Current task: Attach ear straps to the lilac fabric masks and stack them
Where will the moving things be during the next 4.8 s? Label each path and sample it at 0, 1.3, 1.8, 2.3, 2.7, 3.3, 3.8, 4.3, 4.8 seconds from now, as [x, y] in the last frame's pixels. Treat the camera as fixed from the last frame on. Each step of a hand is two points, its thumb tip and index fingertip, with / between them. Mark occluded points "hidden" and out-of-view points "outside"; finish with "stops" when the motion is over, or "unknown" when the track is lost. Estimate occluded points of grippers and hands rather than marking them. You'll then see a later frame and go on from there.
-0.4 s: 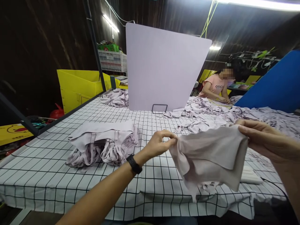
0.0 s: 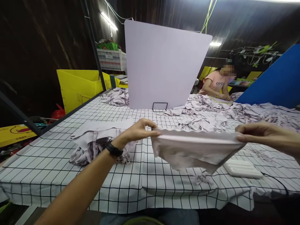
lilac fabric piece with straps: [197, 149] [228, 131] hidden [199, 183] [175, 156] [169, 157] stops
left hand: [163, 136]/[158, 138] [160, 96]/[162, 96] [149, 97]/[155, 84] [148, 150]/[150, 142] [157, 145]/[161, 140] [203, 180]/[201, 166] [202, 179]/[201, 166] [201, 179]/[200, 165] [202, 188]/[208, 191]

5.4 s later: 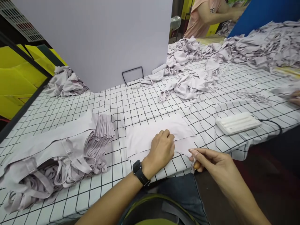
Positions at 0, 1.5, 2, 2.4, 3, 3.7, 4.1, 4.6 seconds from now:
lilac fabric piece with straps: [157, 134] [156, 137] [155, 137] [155, 137] [155, 137] [162, 141] stops
small orange-handled tool: [197, 165] [189, 150] [193, 151] [190, 151] hidden hidden hidden hidden
left hand: [172, 141]/[173, 144] [174, 142]/[173, 148] [175, 140]/[173, 145] [176, 140]/[174, 144] [172, 140]/[173, 145] [152, 140]/[155, 128] [157, 168]/[160, 152] [156, 166]/[160, 150]
right hand: [190, 151]/[188, 153] [174, 140]/[185, 151] [178, 138]/[187, 148] [176, 137]/[184, 148] [172, 142]/[182, 151] [152, 189]/[154, 188] [162, 206]/[159, 204] outside

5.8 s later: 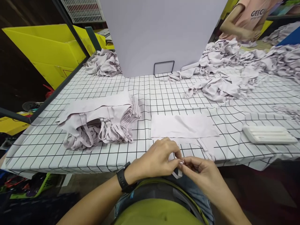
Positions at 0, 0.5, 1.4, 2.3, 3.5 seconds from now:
left hand: [178, 160]/[180, 163] [174, 151]/[173, 152] [172, 134]/[173, 137] [172, 134]/[171, 138] [171, 135]/[171, 140]
right hand: [177, 163]/[176, 168] [176, 152]/[173, 156] [175, 130]/[179, 138] [175, 131]/[178, 138] [173, 132]/[178, 140]

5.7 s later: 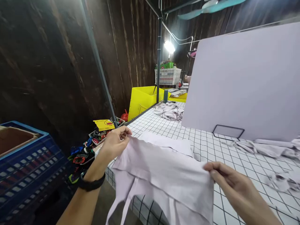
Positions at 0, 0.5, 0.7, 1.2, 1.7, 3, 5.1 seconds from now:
lilac fabric piece with straps: [164, 178] [167, 146] [161, 144] stops
lilac fabric piece with straps: hidden hidden hidden outside outside [283, 220] hidden
left hand: [127, 137]/[131, 135] [146, 135]/[148, 133] unknown
right hand: [210, 169]/[204, 168] [186, 144]/[184, 141] [210, 151]/[208, 149] [282, 165]/[280, 169] outside outside unknown

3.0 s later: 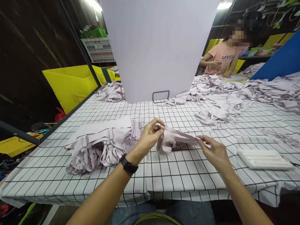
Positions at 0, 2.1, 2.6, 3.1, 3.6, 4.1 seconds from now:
lilac fabric piece with straps: [177, 139] [214, 158] hidden outside [176, 152] [171, 153]
left hand: [164, 130]/[165, 126] [165, 140]/[152, 140] unknown
right hand: [198, 140]/[194, 138] [272, 149]/[267, 156] unknown

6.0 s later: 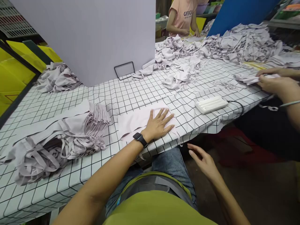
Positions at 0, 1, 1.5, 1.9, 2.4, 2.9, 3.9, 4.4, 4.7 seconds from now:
small orange-handled tool: hidden [218, 191] hidden hidden hidden [176, 137] [165, 127] [164, 124] [164, 124]
left hand: [174, 126]/[174, 115] [174, 125]/[174, 114] [182, 142]/[185, 142] [181, 137]/[178, 136] [179, 138]/[175, 137] [166, 126]/[164, 128] [157, 119]/[157, 124] stops
right hand: [188, 151]/[186, 147] [222, 180]/[211, 174] [189, 141]/[182, 130] [183, 138]/[175, 128] [182, 137]/[172, 131] [171, 130]/[169, 131] [160, 116]/[162, 124] [159, 115]/[163, 122] [158, 115]/[163, 121]

